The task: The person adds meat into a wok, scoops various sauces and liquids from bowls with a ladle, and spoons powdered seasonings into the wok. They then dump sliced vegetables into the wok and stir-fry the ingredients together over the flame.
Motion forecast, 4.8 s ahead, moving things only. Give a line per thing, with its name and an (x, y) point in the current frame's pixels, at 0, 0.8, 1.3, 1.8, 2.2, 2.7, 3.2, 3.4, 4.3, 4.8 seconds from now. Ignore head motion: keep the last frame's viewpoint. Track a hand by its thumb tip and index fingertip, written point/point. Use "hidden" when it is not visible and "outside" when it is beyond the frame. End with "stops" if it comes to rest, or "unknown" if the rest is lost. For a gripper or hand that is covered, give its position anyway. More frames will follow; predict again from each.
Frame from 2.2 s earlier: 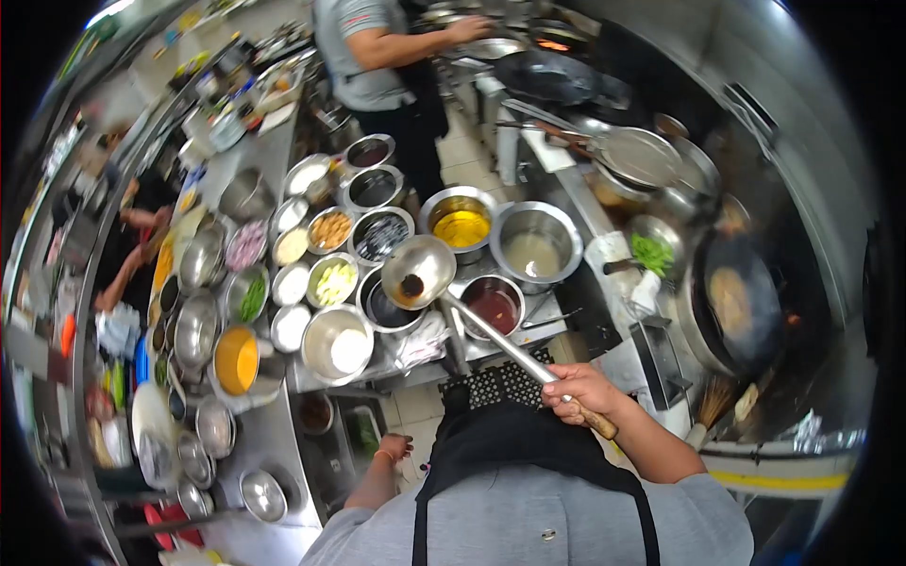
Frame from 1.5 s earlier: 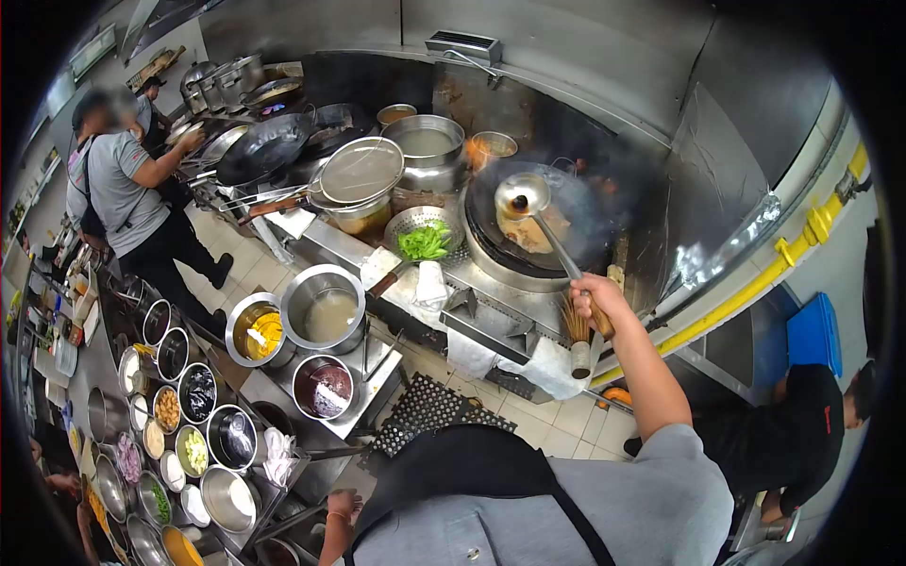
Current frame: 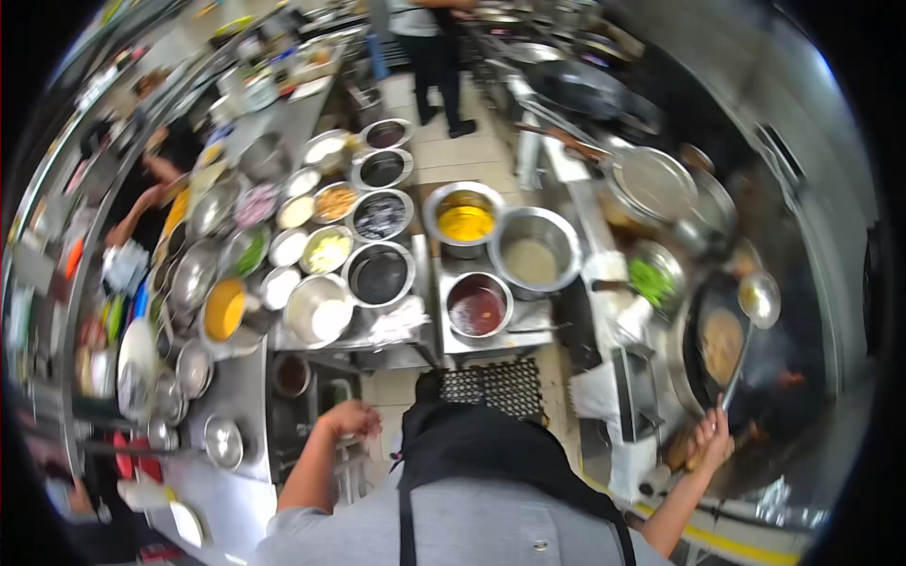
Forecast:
long steel ladle with wooden handle: (740, 361) (702, 327) (752, 407) (761, 408) (761, 408) (739, 379) (737, 392) (737, 374) (481, 192) (385, 187)
dark sauce bottle: (354, 147) (332, 164) (418, 114) (717, 313) (731, 305) (668, 274) (377, 132) (324, 136) (332, 163) (332, 163)
left hand: (376, 418)/(379, 420) (345, 167)/(327, 164) (435, 140)/(431, 120) (713, 321)/(723, 301) (743, 317)/(745, 302) (678, 293)/(680, 263) (405, 154)/(390, 132) (344, 138)/(324, 125) (318, 270)/(326, 286) (281, 256)/(279, 247)
right hand: (722, 407)/(719, 396) (676, 397)/(676, 382) (720, 446)/(721, 445) (721, 463)/(729, 448) (734, 448)/(734, 450) (709, 407)/(713, 408) (714, 413)/(719, 408) (707, 404)/(707, 406) (516, 265)/(508, 255) (419, 235)/(419, 227)

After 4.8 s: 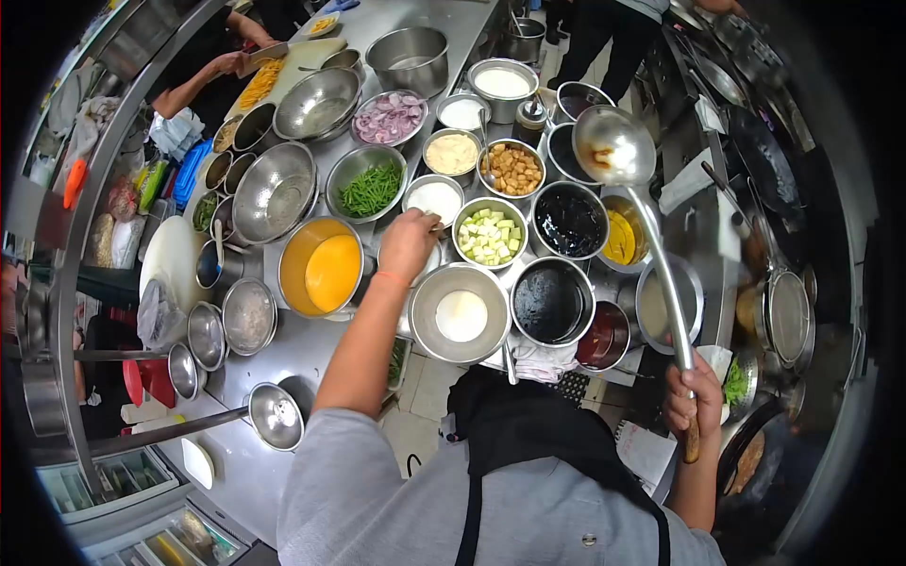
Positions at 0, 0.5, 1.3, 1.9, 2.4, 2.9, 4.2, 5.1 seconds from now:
long steel ladle with wooden handle: (657, 255) (629, 242) (592, 241) (602, 250) (613, 259) (596, 242) (554, 243) (591, 239)
small metal spoon: (432, 221) (436, 204) (419, 206) (400, 225) (398, 285) (443, 202) (434, 173) (447, 162)
left hand: (438, 230)/(437, 215) (433, 219)/(433, 215) (402, 209)/(410, 211) (398, 268)/(395, 248) (391, 325)/(390, 310) (442, 222)/(441, 218) (410, 190)/(418, 188) (427, 166)/(434, 168)
right hand: (687, 371)/(673, 335) (661, 358)/(651, 323) (631, 356)/(622, 321) (636, 367)/(627, 328) (643, 370)/(634, 333) (631, 361)/(624, 324) (596, 360)/(591, 318) (616, 359)/(615, 320)

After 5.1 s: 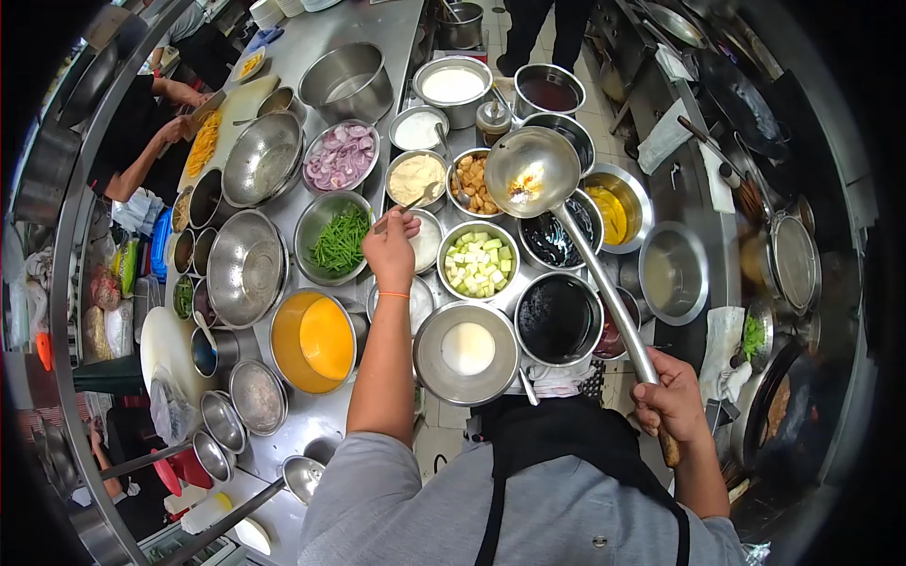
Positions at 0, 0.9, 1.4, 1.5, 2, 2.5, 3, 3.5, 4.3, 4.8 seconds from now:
long steel ladle with wooden handle: (590, 262) (564, 256) (549, 257) (550, 253) (571, 234) (585, 231) (580, 233) (562, 234) (584, 241) (583, 251)
small metal spoon: (413, 202) (427, 199) (421, 185) (408, 178) (403, 156) (431, 140) (402, 139) (417, 129) (428, 140) (393, 132)
left hand: (394, 208)/(402, 206) (422, 208)/(421, 203) (406, 209)/(406, 198) (400, 218)/(399, 201) (399, 175)/(401, 168) (424, 141)/(425, 141) (375, 148)/(384, 147) (406, 129)/(410, 130) (419, 135)/(424, 141) (367, 139)/(378, 140)
right hand: (635, 390)/(629, 343) (613, 376)/(604, 330) (603, 366)/(589, 327) (604, 367)/(590, 329) (622, 362)/(609, 319) (632, 357)/(616, 322) (630, 358)/(617, 312) (621, 359)/(605, 318) (636, 372)/(623, 327) (635, 375)/(619, 330)

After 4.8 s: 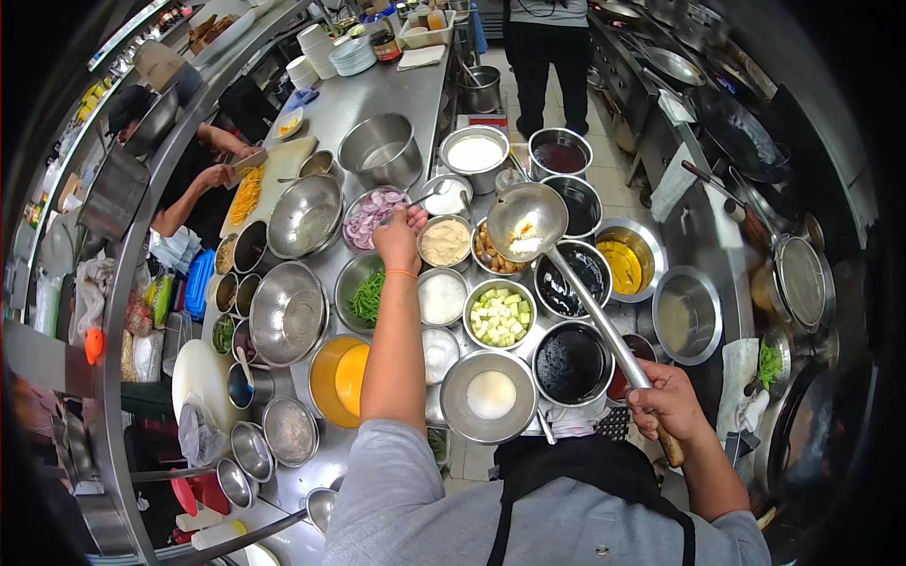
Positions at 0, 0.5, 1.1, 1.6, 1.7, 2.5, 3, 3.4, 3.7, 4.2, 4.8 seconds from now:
long steel ladle with wooden handle: (583, 296) (574, 302) (594, 305) (602, 309) (605, 309) (816, 457) (795, 486) (799, 487) (804, 491) (808, 471) (796, 518)
small metal spoon: (423, 200) (416, 242) (449, 249) (417, 272) (415, 283) hidden hidden hidden hidden hidden hidden
black wok with meat: (803, 427) (803, 427) (803, 427) (803, 427) (803, 427) (803, 427) (803, 427) (803, 427) (803, 427) (802, 433) (797, 447)
left hand: (402, 205)/(410, 206) (411, 248)/(413, 245) (445, 255)/(443, 250) (417, 283)/(415, 275) (411, 294)/(409, 288) (580, 331)/(559, 285) (744, 466)/(757, 439) (774, 469)/(787, 451) (782, 490)/(792, 475) (788, 481)/(790, 473) (784, 507)/(779, 499)
right hand: (633, 399)/(619, 362) (621, 395)/(606, 370) (632, 407)/(621, 370) (640, 415)/(629, 378) (644, 417)/(632, 378) (788, 515)/(788, 506) (777, 506)/(775, 506) (785, 504)/(783, 502) (783, 514)/(787, 509) (786, 505)/(793, 496) outside/(782, 550)

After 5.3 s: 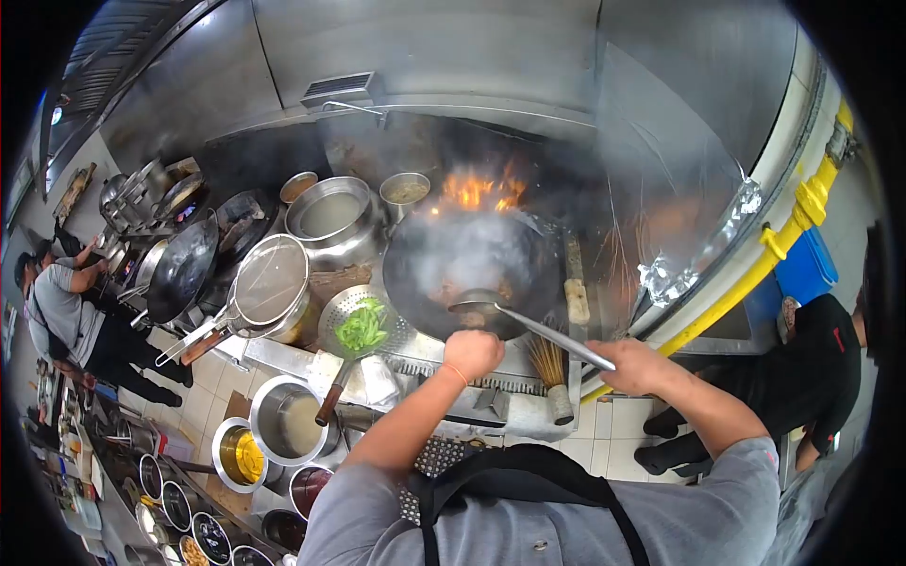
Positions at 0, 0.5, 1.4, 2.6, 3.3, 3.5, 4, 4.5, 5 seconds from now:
long steel ladle with wooden handle: (529, 324) (526, 318) (535, 336) (300, 465) (416, 472) (510, 419) (527, 372) (475, 285) (469, 272)
black wok with meat: (471, 272) (472, 280) (466, 319) (466, 331) (466, 331) (466, 331) (464, 335) (459, 262) (464, 257)
left hand: (503, 343)/(489, 351) (514, 346)/(499, 355) (500, 412)/(484, 419) outside outside outside/(463, 557) (494, 432)/(479, 435) (478, 328)/(467, 333) (474, 324)/(467, 331)
right hand: (608, 366)/(584, 338) (601, 361)/(580, 334) (594, 403)/(583, 383) (319, 479)/(322, 480) (518, 499)/(481, 498) (549, 460)/(542, 450) (570, 434)/(565, 404) (512, 345)/(512, 317) (500, 326)/(499, 300)

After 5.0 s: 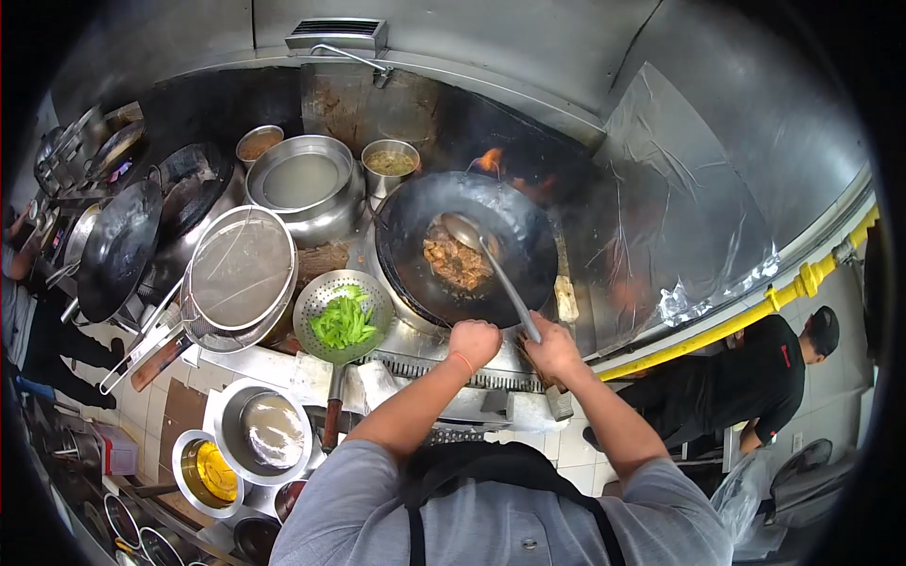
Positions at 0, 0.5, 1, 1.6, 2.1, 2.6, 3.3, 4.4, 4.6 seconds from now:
long steel ladle with wooden handle: (501, 277) (510, 289) (544, 283) (518, 290) (544, 300) (519, 321) outside stops
black wok with meat: (466, 249) (470, 249) (474, 251) (474, 251) (481, 260) (469, 269) stops
left hand: (497, 331)/(486, 338) (501, 333)/(487, 338) (505, 334)/(490, 338) (503, 337)/(486, 342) (508, 344)/(491, 343) (451, 516)/(434, 509) outside outside outside
right hand: (535, 339)/(532, 311) (559, 351)/(550, 323) (576, 345)/(569, 318) (568, 334)/(555, 308) (572, 374)/(573, 344) (554, 399)/(549, 367) outside outside outside

